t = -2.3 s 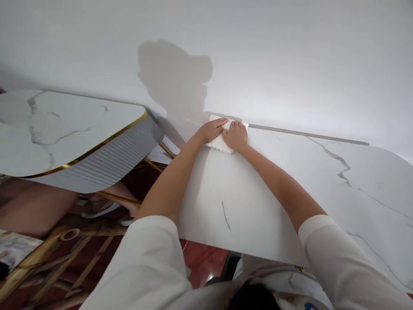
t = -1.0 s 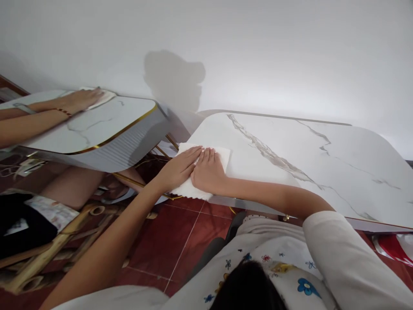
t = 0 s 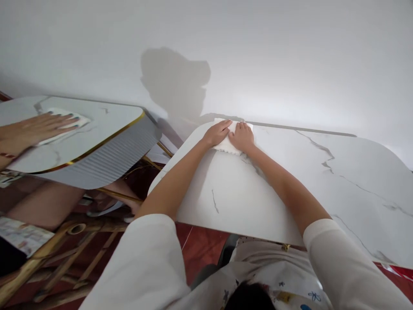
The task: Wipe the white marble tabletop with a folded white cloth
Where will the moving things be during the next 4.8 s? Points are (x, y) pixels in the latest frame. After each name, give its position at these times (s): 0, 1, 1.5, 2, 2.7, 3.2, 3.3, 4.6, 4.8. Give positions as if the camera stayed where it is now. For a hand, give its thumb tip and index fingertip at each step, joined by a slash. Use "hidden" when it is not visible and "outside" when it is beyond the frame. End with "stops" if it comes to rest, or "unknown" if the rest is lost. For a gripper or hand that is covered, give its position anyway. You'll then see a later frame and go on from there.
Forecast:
folded white cloth: (232, 137) (218, 157) (218, 196) (247, 171) (247, 131) (248, 133) (248, 136) (269, 152) (269, 140)
left hand: (228, 129)/(233, 122) (216, 149)/(222, 138) (216, 185)/(224, 168) (245, 163)/(247, 151) (246, 123)/(250, 124) (247, 127)/(251, 123) (246, 131)/(250, 125) (269, 146)/(271, 138) (269, 134)/(271, 128)
right hand: (231, 132)/(238, 123) (217, 153)/(224, 138) (217, 192)/(227, 170) (249, 167)/(251, 152) (250, 124)/(252, 124) (250, 128)/(254, 122) (249, 133)/(253, 124) (274, 148)/(273, 137) (273, 136)/(272, 127)

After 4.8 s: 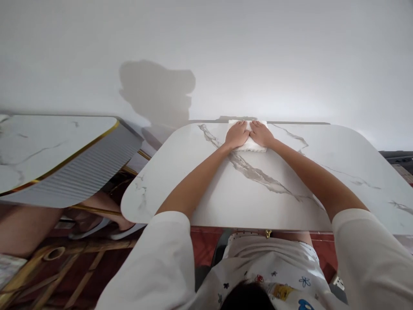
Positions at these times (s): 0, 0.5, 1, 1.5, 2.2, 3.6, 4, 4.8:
folded white cloth: (248, 136) (247, 129) (246, 142) (240, 198) (264, 150) (257, 162) (259, 199) (279, 143)
left hand: (246, 130)/(249, 124) (245, 121)/(248, 125) (243, 137)/(246, 129) (238, 190)/(238, 171) (261, 143)/(263, 136) (256, 155)/(256, 144) (259, 192)/(258, 172) (278, 136)/(277, 129)
right hand: (251, 132)/(250, 123) (249, 121)/(250, 124) (248, 139)/(248, 129) (244, 192)/(244, 172) (267, 145)/(264, 135) (260, 157)/(261, 144) (264, 194)/(262, 173) (282, 139)/(278, 129)

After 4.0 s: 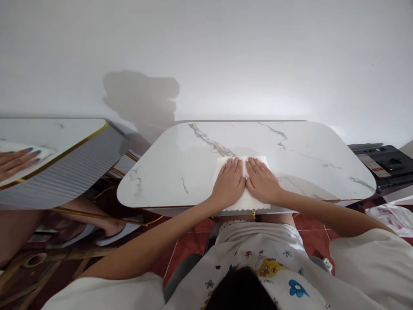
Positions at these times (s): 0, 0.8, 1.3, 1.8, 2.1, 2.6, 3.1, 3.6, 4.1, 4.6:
folded white cloth: (243, 183) (262, 138) (259, 126) (260, 137) (258, 161) (279, 185) (277, 145) (267, 128) (270, 132) (272, 167)
left hand: (242, 177)/(243, 162) (261, 132)/(260, 126) (256, 119)/(258, 123) (257, 132)/(258, 126) (259, 156)/(256, 145) (285, 177)/(281, 160) (278, 142)/(276, 132) (269, 122)/(269, 124) (270, 127)/(270, 120) (273, 162)/(272, 149)
right hand: (247, 178)/(246, 162) (264, 134)/(261, 126) (259, 120)/(258, 122) (261, 133)/(258, 126) (261, 157)/(258, 146) (286, 177)/(279, 159) (279, 141)/(276, 132) (273, 122)/(269, 123) (272, 126)/(270, 121) (276, 163)/(273, 149)

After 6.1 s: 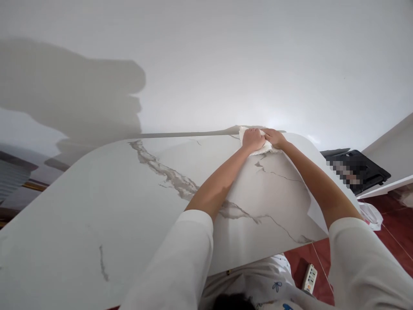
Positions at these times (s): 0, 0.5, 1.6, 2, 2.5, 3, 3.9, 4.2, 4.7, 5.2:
folded white cloth: (259, 140) (260, 144) (299, 197) (276, 154) (269, 139) (280, 159) (315, 183) (301, 162) (280, 140) (291, 140)
left hand: (261, 135)/(259, 134) (263, 141)/(261, 133) (304, 188)/(295, 170) (280, 145)/(275, 137) (272, 131)/(270, 134) (285, 153)/(281, 143) (321, 177)/(313, 162) (305, 155)/(298, 145) (284, 134)/(280, 133) (298, 135)/(292, 130)
right hand: (264, 134)/(259, 132) (264, 140)/(260, 132) (305, 188)/(295, 170) (282, 147)/(275, 138) (273, 132)/(269, 132) (286, 155)/(281, 144) (322, 178)/(312, 161) (304, 156)/(296, 146) (285, 133)/(279, 130) (297, 135)/(290, 129)

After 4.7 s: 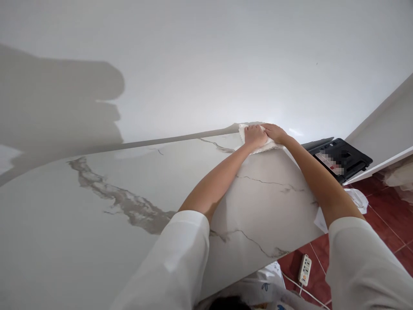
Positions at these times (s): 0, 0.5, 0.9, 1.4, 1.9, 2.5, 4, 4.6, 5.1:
folded white cloth: (259, 138) (271, 136) (291, 151) (314, 182) (256, 235) outside (64, 175) outside outside
left hand: (262, 131)/(259, 130) (277, 131)/(271, 125) (297, 146)/(290, 135) (322, 180)/(310, 161) (259, 231)/(256, 201) outside/(9, 275) (54, 163)/(71, 149) outside outside/(35, 261)
right hand: (264, 130)/(258, 127) (277, 130)/(270, 125) (296, 144)/(288, 135) (319, 177)/(309, 162) (260, 226)/(254, 199) outside (53, 167)/(73, 150) outside outside/(20, 279)

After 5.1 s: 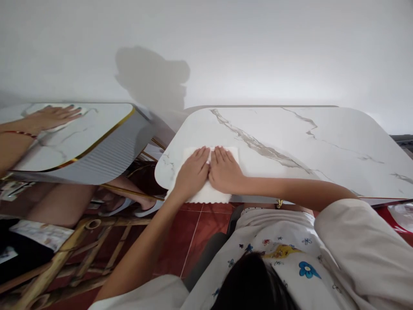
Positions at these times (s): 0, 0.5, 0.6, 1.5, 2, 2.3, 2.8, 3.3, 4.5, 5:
folded white cloth: (210, 175) (220, 136) (222, 129) (226, 116) (212, 155) (213, 173) (245, 159) (246, 120) (243, 137) (249, 172)
left hand: (206, 161)/(210, 148) (217, 125)/(222, 118) (218, 120)/(222, 114) (223, 108)/(228, 105) (209, 145)/(213, 135) (212, 161)/(214, 148) (243, 148)/(243, 138) (244, 112)/(247, 109) (242, 129)/(243, 120) (248, 160)/(247, 146)
right hand: (207, 169)/(211, 150) (221, 128)/(222, 119) (223, 122)/(224, 114) (226, 110)/(228, 104) (211, 150)/(215, 135) (213, 167)/(217, 150) (248, 151)/(245, 139) (249, 113)/(247, 106) (245, 131)/(246, 121) (252, 163)/(250, 149)

